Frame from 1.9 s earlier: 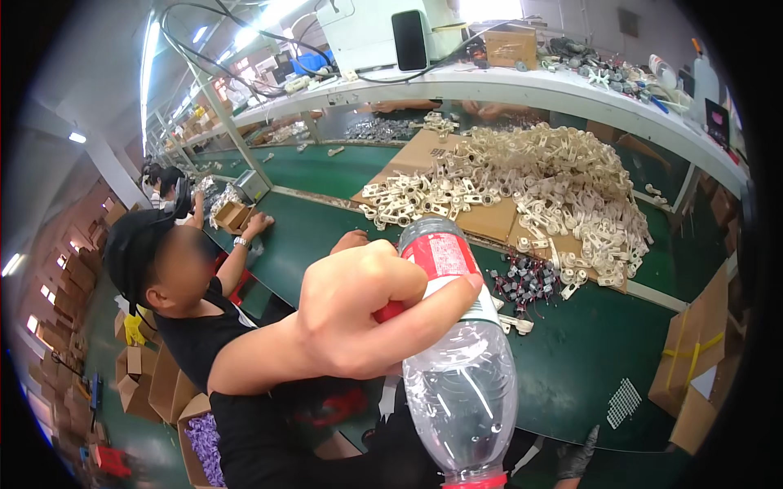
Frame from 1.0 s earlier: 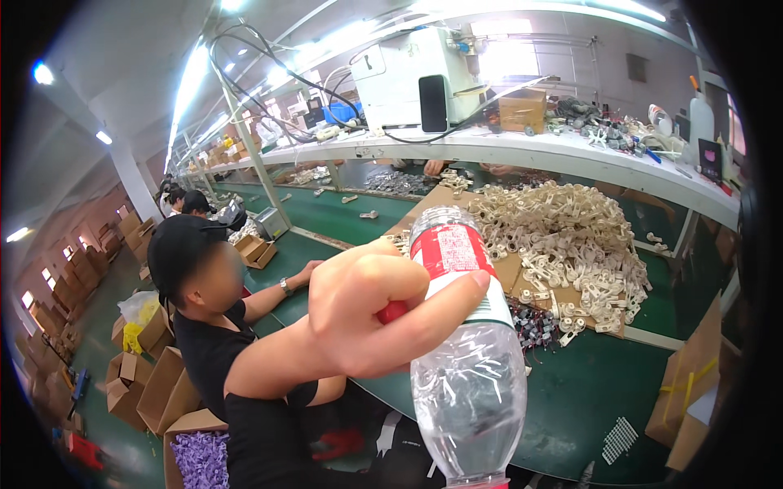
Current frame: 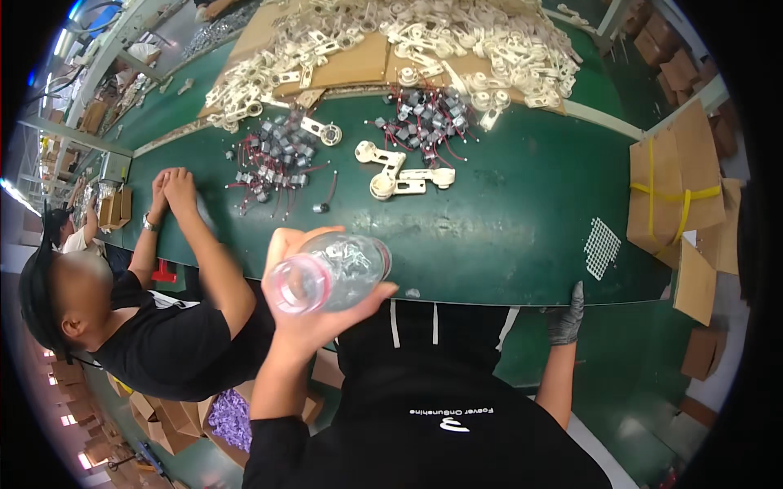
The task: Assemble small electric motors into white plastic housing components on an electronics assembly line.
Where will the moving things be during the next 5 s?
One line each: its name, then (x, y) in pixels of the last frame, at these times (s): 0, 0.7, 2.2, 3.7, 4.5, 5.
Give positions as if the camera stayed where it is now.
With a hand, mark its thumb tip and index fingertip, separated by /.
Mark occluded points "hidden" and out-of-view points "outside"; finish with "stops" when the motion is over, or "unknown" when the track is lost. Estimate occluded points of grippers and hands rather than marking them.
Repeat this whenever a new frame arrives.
clear plastic water bottle with red label: (336, 271) (382, 267) hidden (404, 274) hidden outside
red bottle cap: hidden (328, 268) hidden (390, 268) hidden hidden
left hand: (392, 287)/(343, 239) (406, 324)/(330, 228) (446, 273)/(434, 241) (430, 271)/(392, 234) unknown
right hand: (579, 285)/(563, 272) (580, 287)/(565, 273) (579, 287)/(562, 271) (580, 277)/(563, 266) (577, 288)/(565, 270) (566, 296)/(558, 279)

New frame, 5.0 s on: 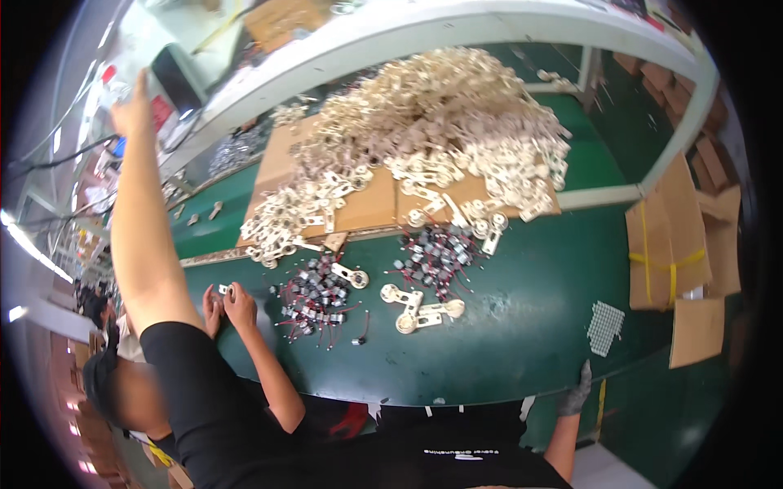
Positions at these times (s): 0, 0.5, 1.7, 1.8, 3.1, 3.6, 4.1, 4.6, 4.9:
clear plastic water bottle with red label: (149, 110) (168, 103) hidden hidden hidden hidden hidden hidden hidden
red bottle cap: (109, 75) (135, 69) hidden hidden hidden hidden hidden hidden hidden
handful of small motors with red wires: hidden hidden hidden hidden hidden hidden (503, 304) (548, 314) (533, 329)
white plastic housing: (409, 317) (409, 317) (409, 317) (409, 317) (409, 317) (409, 317) (409, 317) (423, 331) (418, 329)
white plastic housing: (443, 309) (443, 309) (443, 309) (443, 309) (443, 309) (443, 309) (443, 309) (430, 347) (424, 345)
left hand: (144, 70)/(116, 103) (137, 103)/(131, 104) (452, 436)/(450, 436) (449, 427)/(446, 426) (438, 399)/(435, 398) (443, 404)/(438, 407) (448, 351)/(431, 333) (436, 355)/(425, 340) (429, 351)/(420, 341)
right hand: (586, 367)/(579, 352) (589, 366)/(581, 354) (510, 365)/(516, 350) (504, 358)/(512, 340) (458, 288)/(459, 259) (486, 323)/(483, 280) (502, 313)/(500, 292) (546, 289)/(538, 279) (536, 310)/(522, 301)

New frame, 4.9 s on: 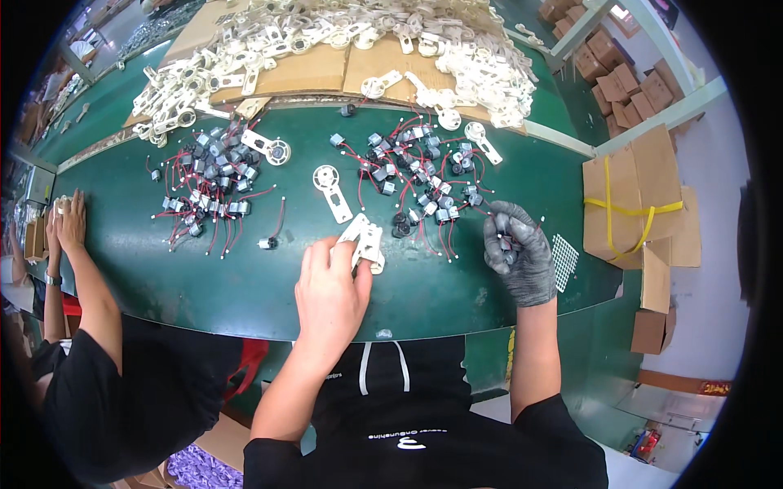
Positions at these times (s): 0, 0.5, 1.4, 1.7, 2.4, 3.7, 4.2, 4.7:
handful of small motors with red wires: (507, 242) (482, 277) (457, 297) (457, 304) (453, 322) (412, 309) (413, 310) (421, 312)
white plastic housing: (365, 244) (353, 244) (371, 283) (385, 291) (397, 296) (399, 305) (397, 308) (401, 312)
white plastic housing: (352, 231) (346, 227) (328, 255) stops
white plastic housing: (373, 249) (372, 215) stops
left hand: (363, 266)/(354, 249) (370, 267)/(348, 240) (355, 314)/(359, 296) (395, 327)/(376, 294) (390, 328)/(391, 281) (381, 322)/(388, 301) (385, 326)/(390, 301) (389, 328)/(395, 303)
right hand: (515, 218)/(491, 208) (465, 285)/(470, 260) (443, 304)/(444, 283) (438, 313)/(446, 294) (431, 329)/(443, 308) (410, 320)/(412, 303) (419, 320)/(418, 302) (418, 318)/(420, 302)

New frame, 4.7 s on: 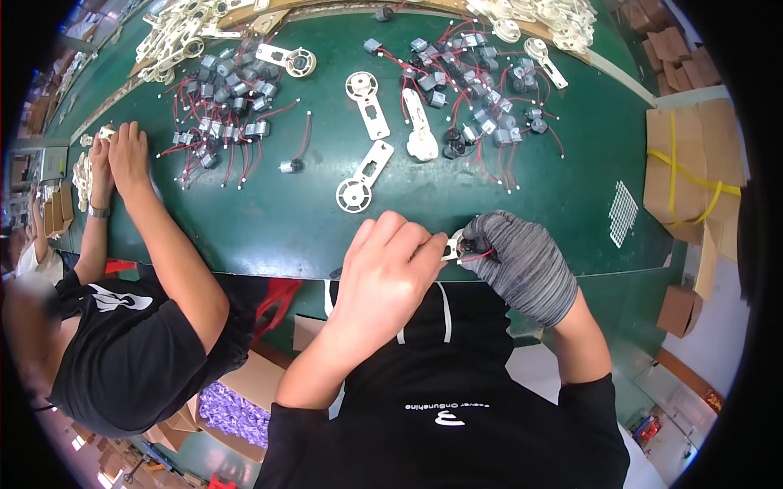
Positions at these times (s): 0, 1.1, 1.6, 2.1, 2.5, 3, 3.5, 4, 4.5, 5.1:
handful of small motors with red wires: (472, 249) (532, 240) (519, 247) (478, 255) (504, 253) (496, 255) (499, 251) (488, 248) (474, 248) (482, 251)
left hand: (434, 267)/(444, 237) (428, 263)/(432, 235) (433, 268)/(439, 242) (432, 275)/(439, 247) (437, 276)/(444, 251) (431, 271)/(442, 252) (435, 264)/(445, 251) (420, 265)/(430, 242) (418, 270)/(435, 247) (438, 272)/(453, 252)
right hand: (469, 256)/(472, 237) (486, 252)/(500, 230) (475, 267)/(495, 225) (468, 270)/(474, 244) (462, 275)/(473, 233) (455, 270)/(456, 229) (453, 255)/(452, 229) (463, 247)/(463, 220) (452, 251)/(455, 233) (463, 252)/(464, 235)

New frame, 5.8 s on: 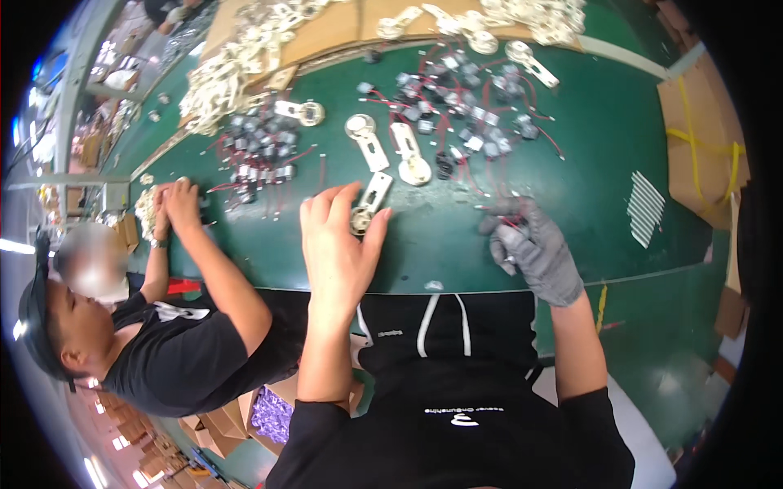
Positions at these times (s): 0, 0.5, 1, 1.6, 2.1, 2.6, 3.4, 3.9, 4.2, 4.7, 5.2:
handful of small motors with red wires: (509, 224) (492, 238) (505, 228) (485, 235) (482, 261) (495, 253) (361, 242) (375, 250) (405, 239) (407, 232) (421, 223)
white plastic housing: (369, 204) (412, 222) (408, 212) (443, 214) (441, 221) (394, 215) (317, 223) (331, 235) (366, 234) (365, 228) (377, 222)
left hand: (377, 213)/(355, 186) (417, 222)/(390, 182) (398, 215)/(375, 194) (430, 227)/(418, 217) (439, 245)/(427, 237) (399, 237)/(380, 230) (319, 219)/(301, 204) (330, 238)/(315, 226) (329, 228)/(340, 230) (323, 223)/(342, 228) (341, 224)/(355, 224)
right hand: (500, 228)/(491, 207) (477, 246)/(474, 208) (507, 209)/(485, 204) (492, 215)/(478, 186) (478, 247)/(465, 231) (468, 261)/(466, 221) (348, 256)/(352, 221) (368, 271)/(366, 243) (387, 256)/(385, 228) (388, 249)/(382, 220) (406, 236)/(401, 206)

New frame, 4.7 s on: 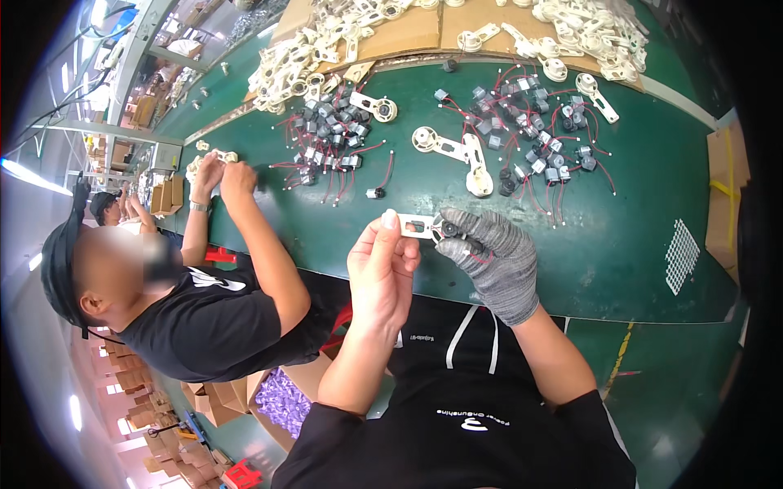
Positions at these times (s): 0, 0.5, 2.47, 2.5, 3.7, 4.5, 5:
handful of small motors with red wires: (462, 238) (477, 232) (508, 263) (507, 263) (514, 260) (510, 266) (493, 264)
white plastic housing: (423, 227) (437, 224) (473, 247) (472, 249) hidden hidden hidden
white plastic housing: (438, 143) (438, 143) (438, 143) (438, 143) (428, 163) (460, 232) (471, 240)
left hand: (384, 216)/(400, 224) (402, 220)/(415, 222) (451, 250)/(452, 243) (450, 252)/(451, 246) (417, 189)/(411, 165) (452, 266)/(459, 233) (470, 275)/(462, 238)
right hand: (442, 252)/(441, 223) (462, 243)/(461, 213) (494, 251)/(494, 217) (495, 253)/(494, 219) (498, 270)/(502, 246) (484, 281)/(503, 255) (491, 275)/(494, 254)

